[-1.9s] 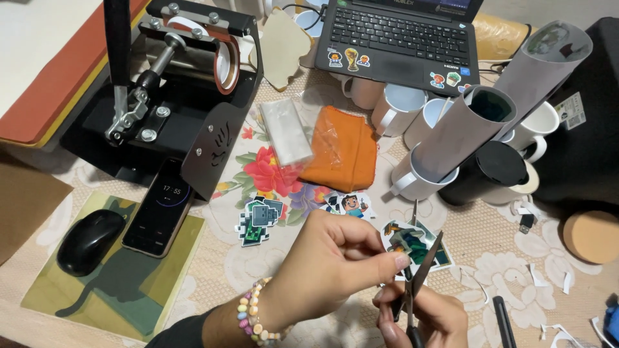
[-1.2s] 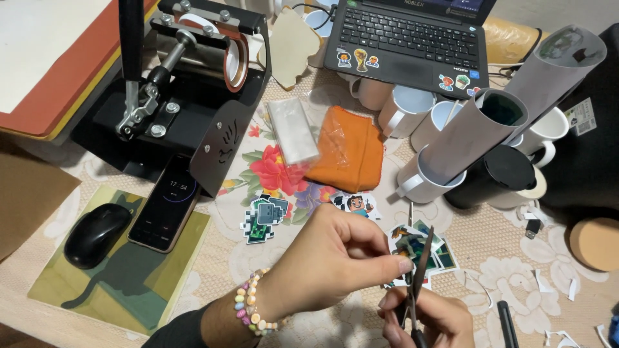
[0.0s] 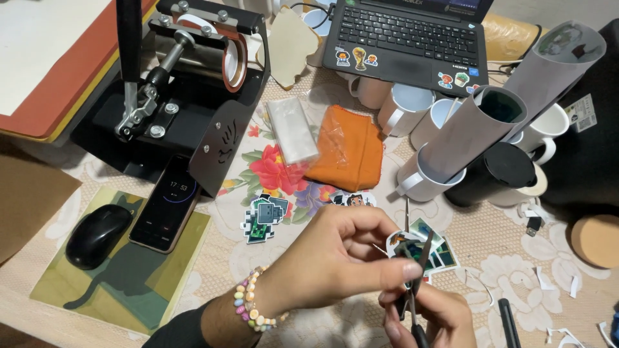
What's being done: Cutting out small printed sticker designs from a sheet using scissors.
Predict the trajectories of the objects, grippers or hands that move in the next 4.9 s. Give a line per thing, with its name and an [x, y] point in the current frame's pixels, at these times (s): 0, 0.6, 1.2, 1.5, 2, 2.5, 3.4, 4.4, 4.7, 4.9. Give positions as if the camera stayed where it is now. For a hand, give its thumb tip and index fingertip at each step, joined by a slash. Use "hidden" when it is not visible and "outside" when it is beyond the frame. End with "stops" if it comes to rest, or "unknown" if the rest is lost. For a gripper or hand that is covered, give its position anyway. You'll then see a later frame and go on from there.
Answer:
black-handled scissors: [411, 291] [420, 289] [426, 287] [423, 287] [425, 285] [429, 282] [421, 284] [420, 288] stops
green Minecraft character sticker: [406, 251] [407, 255] [409, 259] [405, 259] [405, 263] [414, 264] [405, 268] [404, 272] stops
left hand: [414, 274]/[402, 260] [408, 261]/[398, 265] [411, 267]/[401, 274] [417, 253]/[411, 262] [414, 263]/[411, 269] [418, 263]/[416, 267] [408, 267]/[404, 267] [407, 274]/[406, 270] [405, 273]/[404, 268] [406, 269]/[410, 259]
right hand: [384, 315]/[384, 306] [390, 316]/[388, 300] [397, 315]/[394, 300] [395, 313]/[391, 280] [399, 316]/[389, 293] [401, 309]/[396, 298] [394, 309]/[392, 300] [395, 312]/[396, 292] [399, 311]/[399, 303] [401, 312]/[400, 306]

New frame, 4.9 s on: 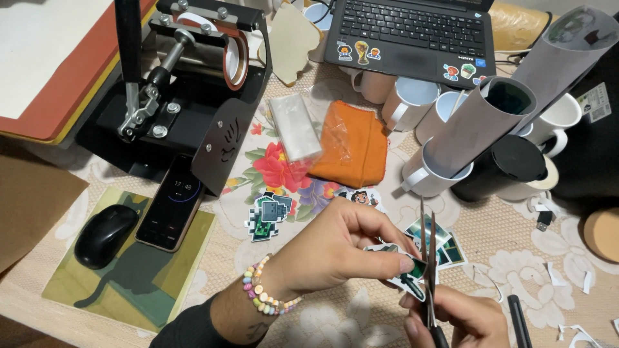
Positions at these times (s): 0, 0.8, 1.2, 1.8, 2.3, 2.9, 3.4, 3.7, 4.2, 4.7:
black-handled scissors: [428, 287] [438, 284] [436, 287] [433, 288] [539, 309] [564, 292] [422, 275] [429, 277] stops
green Minecraft character sticker: [404, 269] [409, 245] [405, 251] [407, 247] [408, 248] [399, 227] [413, 243] [418, 246] stops
left hand: [410, 266]/[415, 256] [417, 251]/[405, 257] [415, 258]/[387, 261] [416, 252]/[397, 252] [410, 254]/[404, 230] [407, 234]/[412, 223] [421, 245]/[412, 258] [423, 247]/[419, 260] stops
right hand: [407, 309]/[406, 303] [410, 308]/[411, 302] [408, 317]/[415, 288] [406, 315]/[408, 300] [468, 331]/[447, 310] [566, 344]/[504, 288] [389, 306]/[387, 295] [396, 303]/[391, 296] stops

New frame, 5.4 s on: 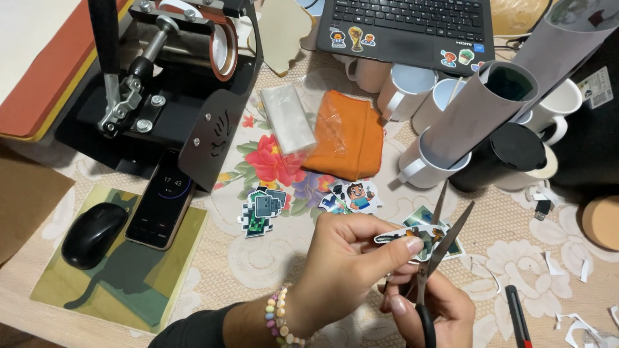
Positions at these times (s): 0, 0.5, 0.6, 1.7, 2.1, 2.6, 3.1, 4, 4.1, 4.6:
green Minecraft character sticker: [412, 243] [415, 247] [414, 247] [407, 261] [408, 261] [402, 269] [406, 272] [418, 281] [418, 281] [411, 277]
left hand: [418, 243]/[414, 257] [421, 254]/[421, 253] [425, 264]/[422, 244] [417, 249]/[415, 255] [417, 250]/[419, 246] [413, 243]/[411, 244] [418, 247]/[415, 247] [415, 254]/[413, 259] [415, 254]/[415, 259] [416, 249]/[412, 248]
right hand: [392, 297]/[390, 286] [392, 297]/[394, 299] [393, 297]/[394, 299] [386, 301]/[387, 297] [388, 298]/[393, 295] [384, 298]/[384, 299] [388, 296]/[387, 304] [395, 298]/[390, 289] [397, 300]/[391, 280] [393, 297]/[392, 296]

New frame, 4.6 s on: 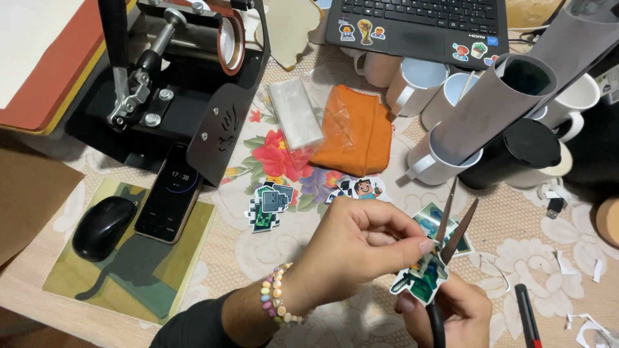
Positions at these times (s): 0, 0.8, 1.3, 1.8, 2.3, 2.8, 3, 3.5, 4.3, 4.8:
black-handled scissors: [436, 268] [550, 275] [556, 262] [554, 261] [533, 261] [531, 259] [526, 257] [436, 266] stops
green Minecraft character sticker: [422, 275] [439, 246] [460, 253] [459, 252] [460, 246] [455, 244] [454, 247] [436, 221] [439, 228] [440, 228]
left hand: [428, 246]/[424, 245] [423, 227]/[419, 228] [437, 286]/[436, 276] [437, 268]/[428, 276] [437, 261]/[430, 264] [419, 228]/[420, 234] [434, 248]/[428, 250] [420, 229]/[410, 233] [426, 238]/[414, 245] [427, 239]/[415, 248]
right hand: [402, 294]/[401, 293] [469, 288]/[501, 254] [481, 258]/[511, 247] [486, 254]/[510, 245] [462, 262]/[489, 250] [464, 260]/[489, 248] [454, 260]/[481, 250] [406, 304]/[400, 269] [393, 295]/[399, 284] [393, 292]/[399, 284]

